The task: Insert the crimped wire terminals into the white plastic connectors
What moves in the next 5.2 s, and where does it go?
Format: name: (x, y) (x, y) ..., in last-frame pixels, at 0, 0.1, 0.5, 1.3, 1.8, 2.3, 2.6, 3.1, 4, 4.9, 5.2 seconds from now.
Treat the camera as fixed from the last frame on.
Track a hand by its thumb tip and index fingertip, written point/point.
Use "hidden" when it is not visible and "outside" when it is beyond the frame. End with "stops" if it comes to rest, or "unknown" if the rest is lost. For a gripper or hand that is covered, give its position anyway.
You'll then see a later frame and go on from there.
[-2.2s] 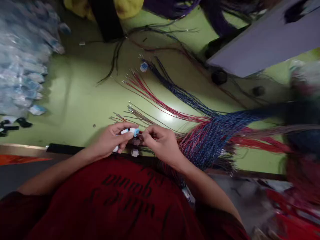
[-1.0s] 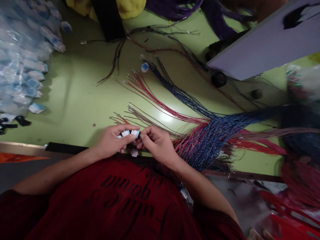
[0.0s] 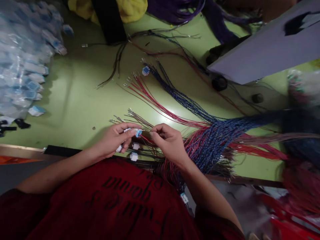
brown crimped wire: hidden hidden hidden hidden hidden (154, 124) (142, 125) (143, 128) (142, 131) (141, 130) hidden
right hand: (150, 131)/(150, 134) (150, 131)/(150, 134) (148, 134)/(146, 137) (144, 135)/(141, 139) (150, 124)/(147, 128) (158, 126)/(157, 127) (140, 127)/(142, 130) (148, 128)/(145, 130) (146, 132)/(145, 135) (143, 133)/(141, 136) (180, 98)/(175, 100)

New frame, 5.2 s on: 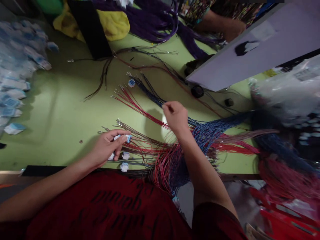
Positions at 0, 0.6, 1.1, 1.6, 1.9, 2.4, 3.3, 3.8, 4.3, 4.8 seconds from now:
blue and black twisted wire: (159, 102) (178, 99) (172, 116) (139, 132) (138, 135) (135, 144) (135, 137) (137, 137) stops
left hand: (127, 136)/(131, 133) (127, 136)/(129, 133) (127, 138)/(132, 135) (130, 134)/(134, 135) (130, 136)/(132, 136) (128, 140)/(132, 140) (128, 140)/(132, 139) (131, 138)/(134, 137) (132, 137)/(132, 138) (133, 139)/(135, 139)
right hand: (164, 106)/(160, 109) (190, 99)/(188, 98) (175, 119)/(173, 117) (145, 134)/(143, 134) (144, 135)/(142, 138) (137, 146)/(140, 152) (138, 139)/(140, 141) (141, 139)/(142, 140) (141, 138)/(141, 138) (137, 140)/(140, 143)

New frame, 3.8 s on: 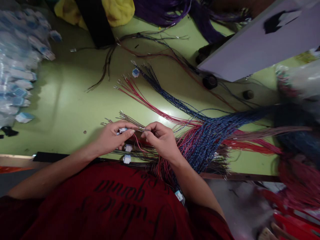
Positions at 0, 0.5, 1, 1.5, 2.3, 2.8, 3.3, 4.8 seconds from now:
right hand: (145, 132)/(146, 133) (145, 130)/(144, 130) (140, 133)/(143, 135) (146, 131)/(145, 132) (145, 133)/(141, 135) (142, 134)/(137, 135) (141, 133)/(138, 134) (143, 132)/(141, 137)

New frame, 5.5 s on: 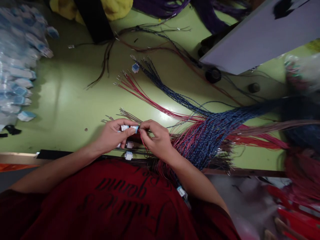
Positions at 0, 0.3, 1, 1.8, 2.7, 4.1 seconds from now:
white and blue plastic connector: (135, 129) (136, 131) (190, 188) (181, 211) stops
white and blue plastic connector: (125, 127) (125, 129) (116, 115) (118, 143) (126, 150) (127, 151)
white and blue plastic connector: hidden hidden (109, 136) (102, 165) (108, 155) (108, 169)
black crimped wire: hidden hidden hidden (131, 202) (134, 151) (133, 151)
left hand: (136, 130)/(137, 126) (137, 130)/(138, 128) (123, 117)/(124, 112) (122, 150)/(120, 133) (126, 155)/(127, 146) (128, 154)/(126, 147)
right hand: (142, 128)/(140, 132) (142, 129)/(139, 134) (172, 178)/(172, 178) (139, 196)/(140, 202) (139, 151)/(137, 154) (136, 152)/(135, 158)

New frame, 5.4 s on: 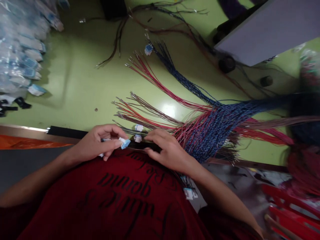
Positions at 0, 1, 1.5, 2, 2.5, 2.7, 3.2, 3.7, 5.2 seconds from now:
white and blue plastic connector: (125, 143) (132, 133) (131, 129) (132, 132) (134, 133) (134, 133) (131, 137) (131, 137) (133, 125)
white and blue plastic connector: (102, 153) (108, 149) (108, 147) (112, 148) (113, 149) (113, 150) (108, 150) (108, 151) (110, 142)
gray crimped wire: hidden (139, 132) (139, 134) (137, 135) (138, 136) (139, 135) (141, 145) hidden hidden
left hand: (122, 142)/(124, 139) (131, 131)/(132, 129) (130, 129)/(132, 126) (132, 132)/(134, 129) (134, 133)/(136, 130) (133, 133)/(135, 130) (130, 137)/(131, 135) (132, 137)/(133, 135) (134, 125)/(133, 122)
right hand: (146, 149)/(142, 142) (142, 133)/(144, 136) (143, 134)/(142, 137) (141, 136)/(138, 140) (141, 136)/(140, 140) (143, 134)/(141, 138) (155, 127)/(151, 129) (151, 132)/(149, 131) (144, 128)/(140, 131)

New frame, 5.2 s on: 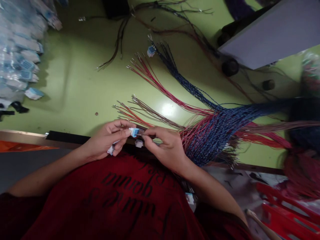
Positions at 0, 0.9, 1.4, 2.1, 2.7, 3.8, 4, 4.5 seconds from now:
white and blue plastic connector: (134, 132) (135, 134) (137, 136) (138, 141) (136, 132) stops
white and blue plastic connector: (110, 150) (117, 150) (117, 152) (114, 154) (113, 148) (115, 149) (115, 149) (118, 148)
dark red crimped wire: hidden hidden hidden (143, 161) (143, 129) (144, 135) stops
left hand: (135, 132)/(135, 128) (136, 135)/(136, 131) (137, 136)/(138, 134) (139, 142)/(140, 139) (136, 131)/(137, 129) (139, 132)/(137, 129) stops
right hand: (146, 135)/(141, 138) (142, 136)/(138, 141) (145, 137)/(143, 142) (153, 151)/(153, 130) (145, 129)/(142, 130) (149, 134)/(145, 141) (148, 135)/(145, 142) (145, 134)/(144, 141)

